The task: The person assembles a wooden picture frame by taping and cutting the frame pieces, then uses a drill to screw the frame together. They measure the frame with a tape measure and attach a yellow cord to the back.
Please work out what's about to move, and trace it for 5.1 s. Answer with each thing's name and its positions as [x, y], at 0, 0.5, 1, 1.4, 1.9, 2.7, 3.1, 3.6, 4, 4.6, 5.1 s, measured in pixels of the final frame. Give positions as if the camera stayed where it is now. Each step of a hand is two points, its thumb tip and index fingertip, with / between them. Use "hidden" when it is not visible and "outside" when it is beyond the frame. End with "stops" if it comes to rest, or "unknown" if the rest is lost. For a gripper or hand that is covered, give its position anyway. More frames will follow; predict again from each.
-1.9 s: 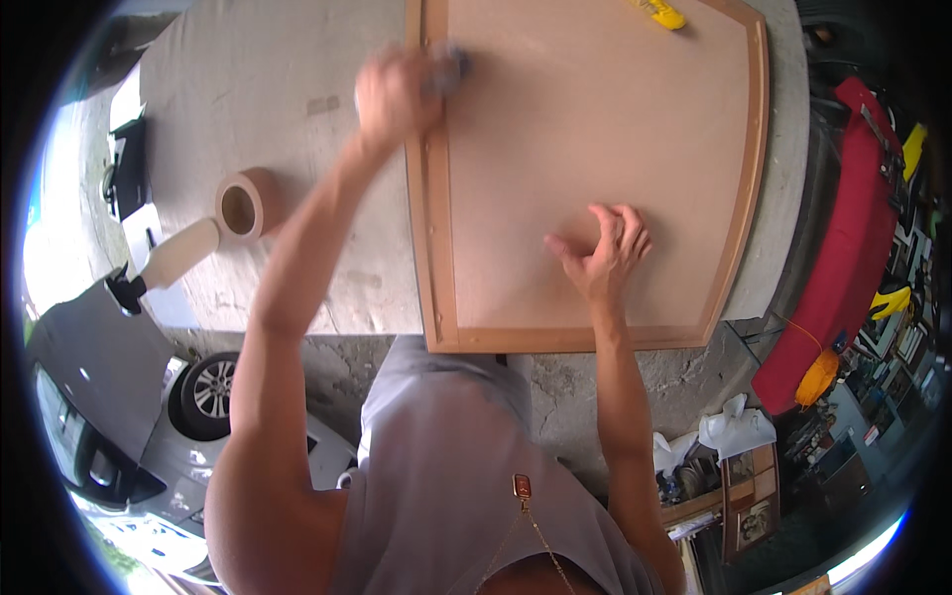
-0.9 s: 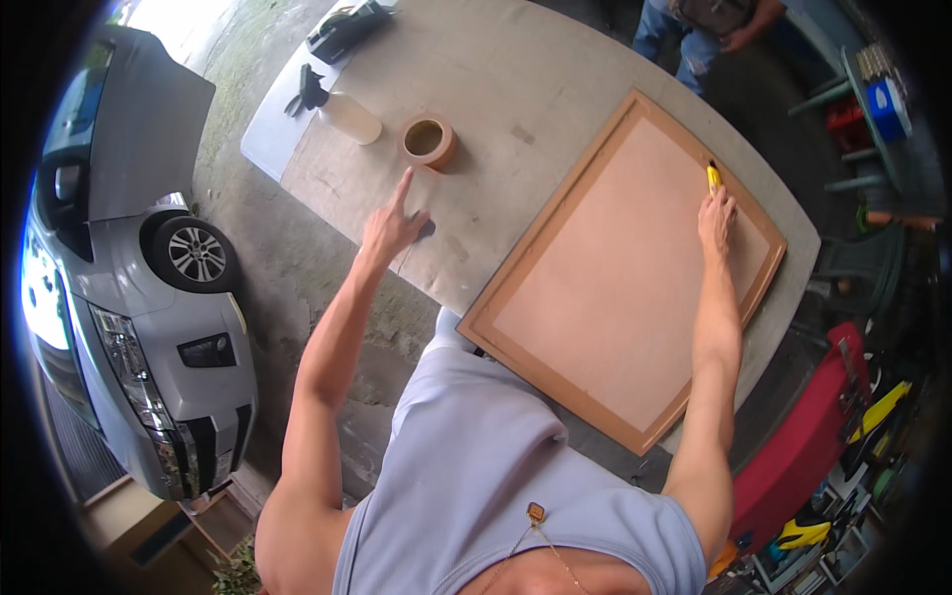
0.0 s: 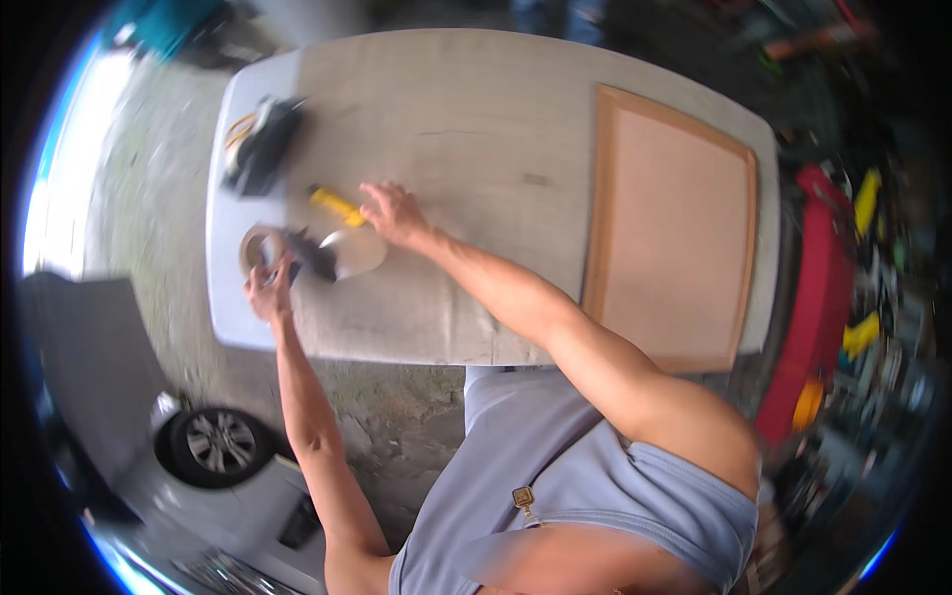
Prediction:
picture frame with brown backing: [672, 226] [648, 246] [680, 255] [776, 319] [856, 354] [805, 332] [681, 251] [660, 222] [647, 208] [638, 152] [638, 152]
grey-blue rag: [290, 274] [327, 305] stops
yellow utility knife: [338, 205] [382, 219] stops
brown tape roll: [263, 250] [301, 229] hidden hidden hidden hidden hidden hidden hidden hidden hidden
left hand: [279, 264]/[266, 271] [539, 312]/[516, 298] [571, 300]/[547, 299] [819, 443]/[820, 366] [786, 393]/[783, 355] [873, 321]/[851, 282] [628, 232]/[615, 226] [553, 195]/[549, 220] [544, 201]/[512, 205] [761, 293]/[764, 274] [813, 233]/[812, 220]
right hand: [363, 213]/[365, 189] [717, 320]/[730, 315] [717, 318]/[723, 312] [766, 313]/[748, 305] [891, 362]/[899, 313] [880, 353]/[873, 316] [723, 322]/[717, 329] [725, 307]/[710, 321] [725, 314]/[728, 315] [792, 429]/[790, 430] [805, 441]/[802, 443]

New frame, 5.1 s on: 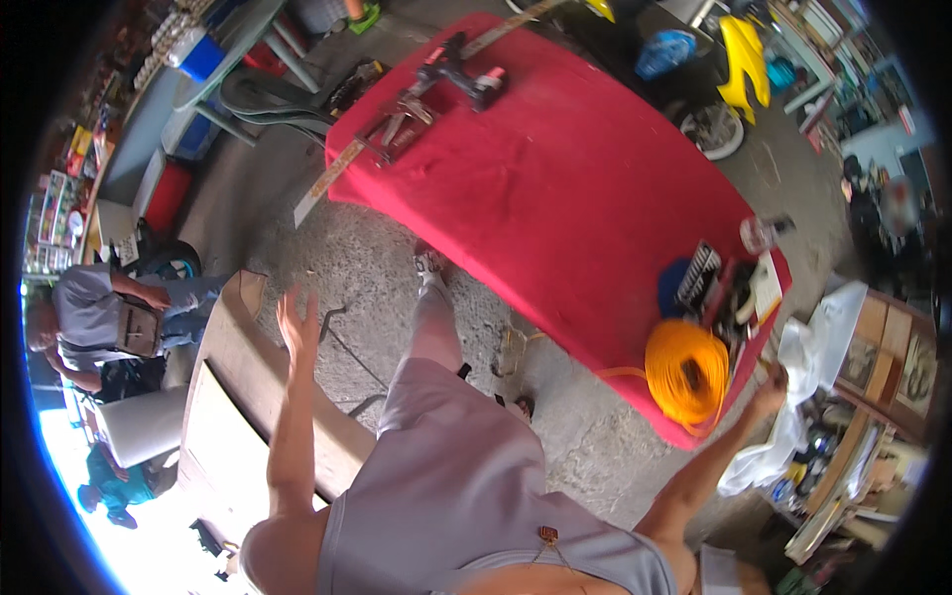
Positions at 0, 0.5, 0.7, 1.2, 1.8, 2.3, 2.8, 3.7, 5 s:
black and red cordless drill: [458, 71] [458, 71] [458, 71] [458, 71] [458, 71] [461, 69] [416, 207] [283, 511] [245, 530]
black hardware tray: [354, 86] [354, 86] [350, 99] [353, 99] [316, 49] [261, 259] [280, 411] [282, 427] [282, 427]
tan tape roll: hidden hidden hidden hidden [283, 89] [202, 287] [237, 406] [237, 415] [237, 415]
clear jar with yellow lid: hidden [374, 76] [377, 86] [381, 83] [358, 137] [319, 287] [316, 464] [296, 478] [296, 478]
left hand: [316, 291]/[303, 281] [364, 92]/[355, 98] [358, 107]/[347, 107] [359, 101]/[352, 103] [328, 32]/[330, 29] [273, 277]/[273, 264] [287, 439]/[288, 430] [308, 543]/[306, 539] [241, 540]/[243, 540]
right hand: [778, 367]/[780, 366] [558, 167]/[566, 169] [556, 173]/[565, 182] [559, 177]/[568, 184] [521, 111]/[533, 114] [478, 85]/[488, 72] [439, 244]/[453, 217] [319, 506]/[298, 491] [255, 542]/[253, 532]

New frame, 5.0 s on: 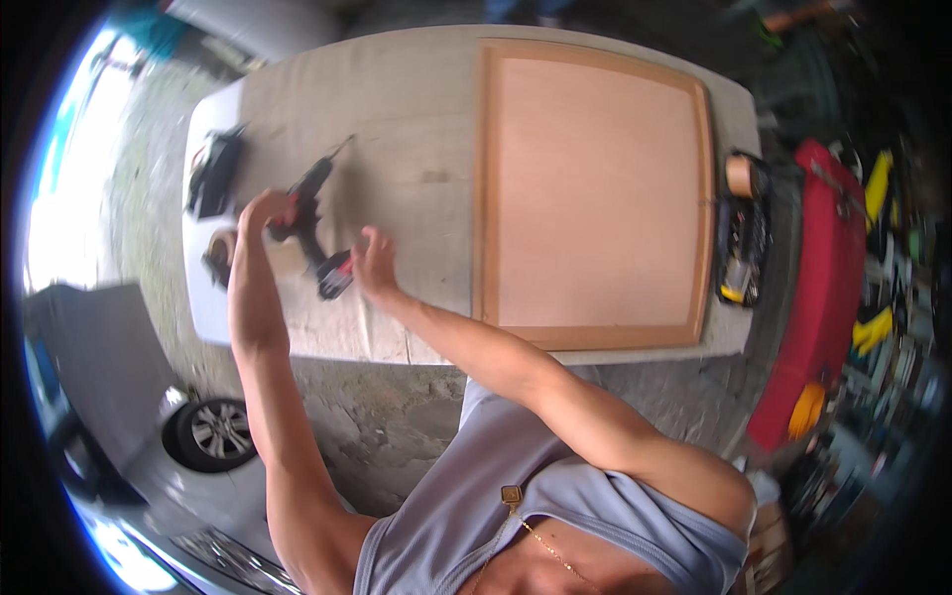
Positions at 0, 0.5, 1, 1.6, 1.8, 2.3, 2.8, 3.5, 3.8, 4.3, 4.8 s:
picture frame with brown backing: [595, 190] [595, 190] [590, 200] [574, 195] [573, 196] [430, 320] [427, 322] [560, 191] stops
black and red cordless drill: [305, 220] [298, 229] [298, 229] [298, 229] [298, 229] [298, 229] [298, 229] [298, 229] [298, 229] [315, 217] [285, 205]
yellow and black screwdriver: hidden [376, 283] [376, 283] [376, 283] [376, 283] hidden hidden [375, 282] [412, 283] [477, 309] [548, 364]
left hand: [273, 231]/[274, 231] [459, 255]/[436, 235] [458, 259]/[435, 242] [439, 255]/[430, 257] [429, 257]/[421, 256] [293, 218]/[356, 168] [311, 273]/[381, 182] [390, 299]/[374, 292] [415, 300]/[411, 294] [345, 287]/[314, 247] [302, 265]/[291, 234]
right hand: [340, 256]/[354, 237] [662, 227]/[676, 217] [727, 210]/[729, 210] [671, 206]/[694, 212] [700, 210]/[700, 226] [803, 149]/[664, 191] [801, 223]/[567, 117] [686, 198]/[682, 199] [515, 261]/[510, 228] [467, 308]/[475, 304] [535, 350]/[535, 350]

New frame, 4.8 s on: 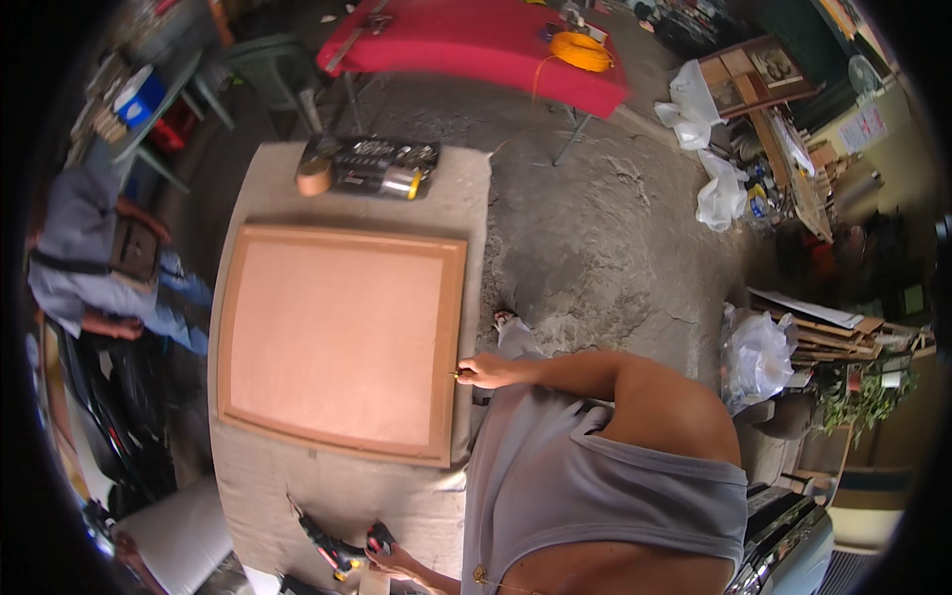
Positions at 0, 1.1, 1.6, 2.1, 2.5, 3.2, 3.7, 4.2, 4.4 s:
yellow and black screwdriver: [463, 373] [658, 230] hidden hidden hidden outside outside hidden hidden
left hand: [387, 547]/[359, 551] [576, 140]/[564, 137] [595, 64]/[583, 52] [571, 63]/[565, 53] [599, 32]/[594, 35] outside outside outside outside
right hand: [454, 381]/[460, 376] [648, 221]/[643, 224] [674, 186]/[671, 190] [667, 71]/[665, 73] [660, 81]/[661, 80] outside outside outside outside

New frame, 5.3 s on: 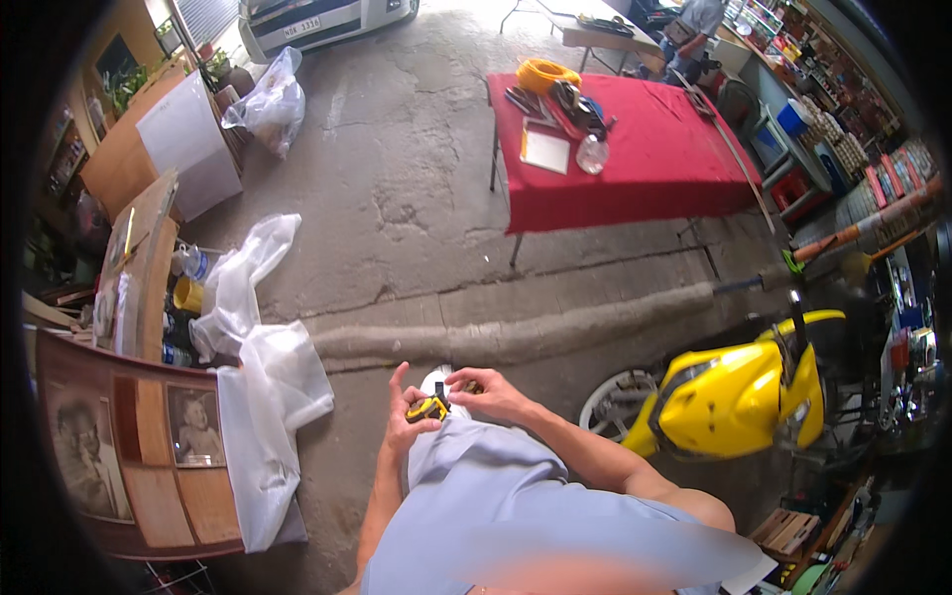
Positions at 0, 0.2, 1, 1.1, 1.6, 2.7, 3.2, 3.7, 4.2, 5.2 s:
yellow and black screwdriver: [473, 388] [434, 276] [444, 37] [451, 31] [521, 13] [556, 29] [556, 30] [555, 27] [556, 26] [541, 11]
yellow tape measure: [427, 409] [399, 289] [426, 36] [433, 29] [502, 5] outside outside outside [539, 9] [544, 15]
left hand: [438, 426]/[404, 365] [416, 298]/[388, 252] [429, 36]/[430, 29] [436, 28]/[438, 22] [499, 4]/[511, 5] outside outside outside [540, 8]/[543, 10] [545, 14]/[546, 16]
right hand: [451, 399]/[446, 386] [417, 289]/[415, 279] [434, 36]/[436, 36] [441, 31]/[445, 30] [515, 11]/[519, 12] [555, 29]/[558, 32] [555, 30]/[558, 33] [554, 26]/[556, 29] [555, 25]/[557, 27] [540, 9]/[545, 14]

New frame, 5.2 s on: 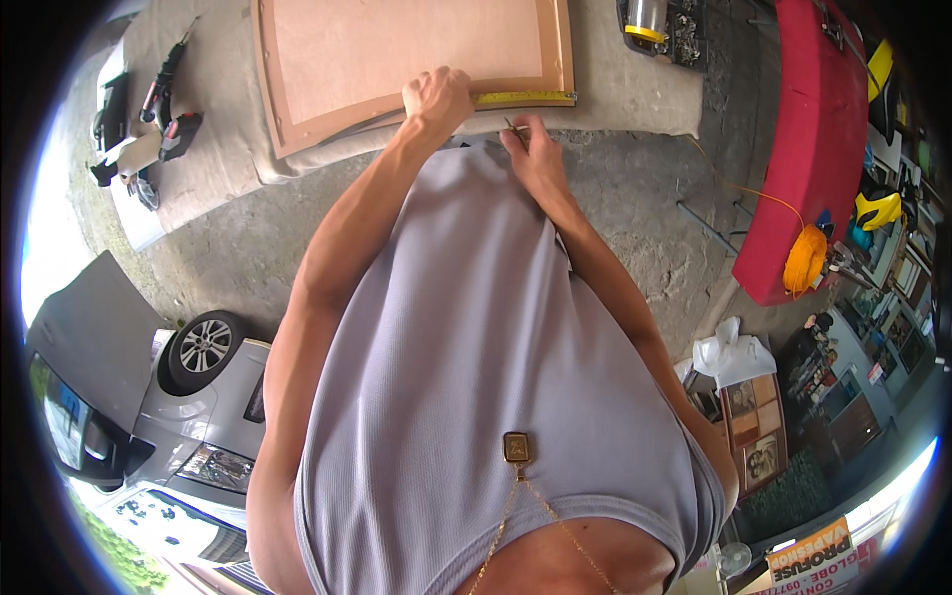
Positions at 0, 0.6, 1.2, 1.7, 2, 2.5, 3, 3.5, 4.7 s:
yellow and black screwdriver: [516, 131] [485, 119] [543, 87] [594, 64] outside outside outside outside outside
yellow tape measure: [458, 100] [459, 97] [463, 102] [446, 50] outside outside outside outside outside
left hand: [462, 99]/[458, 94] [460, 104]/[455, 88] [464, 105]/[457, 91] [457, 55]/[448, 50] outside outside outside stops
right hand: [505, 135]/[515, 116] [482, 127]/[490, 116] [480, 130]/[479, 132] [571, 55]/[588, 58] outside outside outside outside outside

